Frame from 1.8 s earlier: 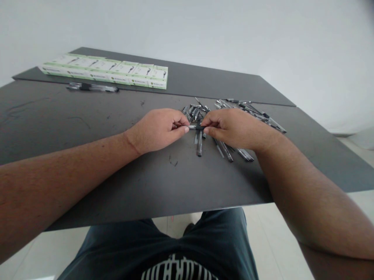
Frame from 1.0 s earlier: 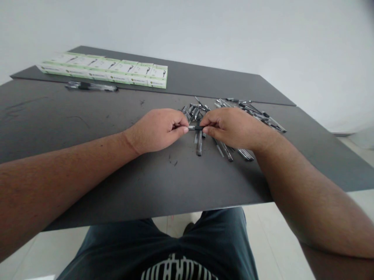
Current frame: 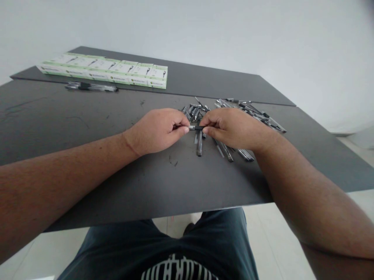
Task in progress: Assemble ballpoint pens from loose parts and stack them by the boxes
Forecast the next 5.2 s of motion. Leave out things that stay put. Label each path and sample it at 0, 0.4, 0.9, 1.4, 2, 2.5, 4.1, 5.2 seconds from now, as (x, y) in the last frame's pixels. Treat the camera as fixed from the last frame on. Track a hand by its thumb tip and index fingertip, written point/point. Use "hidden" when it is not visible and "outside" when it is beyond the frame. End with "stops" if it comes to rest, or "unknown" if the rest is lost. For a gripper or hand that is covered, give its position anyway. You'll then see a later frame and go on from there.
clear pen with black grip: (199, 128) (194, 127) (194, 121) (195, 120) (196, 119) (195, 121) hidden (104, 92)
left hand: (186, 129)/(186, 129) (187, 128)/(192, 126) (185, 124)/(189, 121) (183, 123)/(188, 119) (181, 121)/(183, 119) (182, 122)/(183, 120) unknown
right hand: (204, 131)/(201, 132) (203, 129)/(197, 130) (206, 123)/(204, 129) (206, 122)/(204, 127) (209, 123)/(205, 123) (208, 121)/(207, 126) (204, 127)/(199, 120) (204, 129)/(197, 121)

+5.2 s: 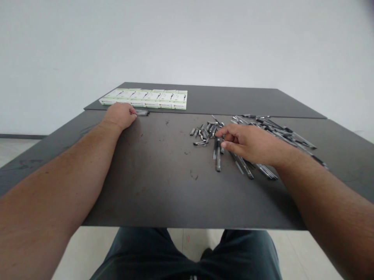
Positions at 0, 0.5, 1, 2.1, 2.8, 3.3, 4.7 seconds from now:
left hand: (140, 116)/(135, 117) (136, 118)/(137, 116) (137, 117)/(136, 116) (187, 135)/(187, 135) (186, 136)/(187, 137) (187, 137)/(187, 138) (188, 139)/(187, 140)
right hand: (222, 145)/(215, 137) (222, 144)/(215, 137) (222, 144)/(215, 137) (232, 137)/(225, 134) (237, 147)/(231, 145) (235, 151)/(228, 143) (238, 151)/(223, 137)

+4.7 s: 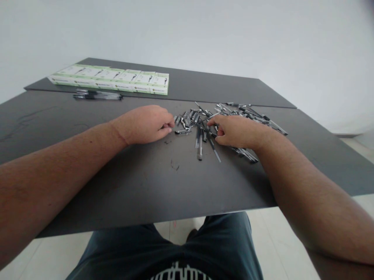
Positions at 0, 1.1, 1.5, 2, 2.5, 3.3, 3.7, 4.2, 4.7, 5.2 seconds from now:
clear pen barrel with black grip: hidden hidden (217, 128) (215, 131) (207, 136) (212, 118) (221, 110) (219, 119) (214, 123) (213, 116)
thin black ink refill: hidden hidden (205, 122) (196, 123) (185, 124) (174, 109) (185, 119) (183, 116) (184, 114) (165, 90)
left hand: (169, 129)/(168, 130) (169, 128)/(170, 129) (169, 128)/(169, 130) (170, 128)/(172, 127) (177, 127)/(183, 123) (164, 112)/(164, 115) (171, 119)/(169, 122) (174, 118)/(179, 107) (195, 115)/(191, 116) (171, 71)/(170, 91)
right hand: (221, 140)/(207, 126) (219, 131)/(210, 128) (221, 134)/(205, 120) (219, 135)/(202, 130) (213, 139)/(191, 134) (213, 122)/(205, 118) (211, 116)/(212, 120) (210, 126)/(208, 127) (208, 131)/(205, 131) (210, 122)/(206, 125)

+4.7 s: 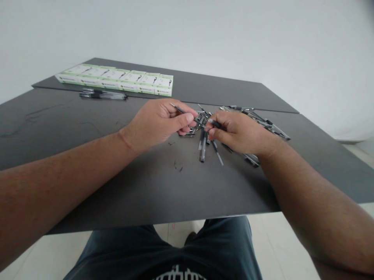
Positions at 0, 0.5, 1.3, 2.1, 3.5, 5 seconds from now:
clear pen barrel with black grip: (218, 125) (217, 119) (214, 121) (214, 123) (216, 121) (206, 133)
thin black ink refill: (188, 116) (171, 91) (177, 97) (182, 103) hidden hidden
left hand: (200, 117)/(195, 118) (179, 73)/(176, 92) (182, 82)/(181, 98) (190, 89)/(186, 104) (163, 224)/(182, 205) (193, 132)/(191, 134)
right hand: (211, 133)/(209, 133) (214, 124)/(209, 127) (211, 125)/(204, 125) (210, 126)/(202, 127) (209, 124)/(203, 124) (204, 136)/(198, 139)

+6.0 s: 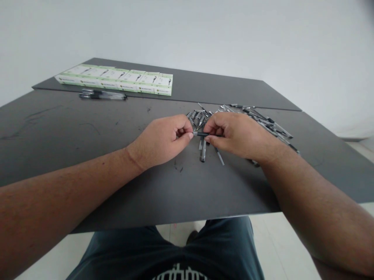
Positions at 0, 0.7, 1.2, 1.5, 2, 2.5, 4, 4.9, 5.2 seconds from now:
right hand: (208, 139)/(205, 136) (206, 139)/(203, 137) (205, 135)/(204, 140) (205, 136)/(206, 143) (205, 140)/(203, 137) (205, 137)/(205, 143) stops

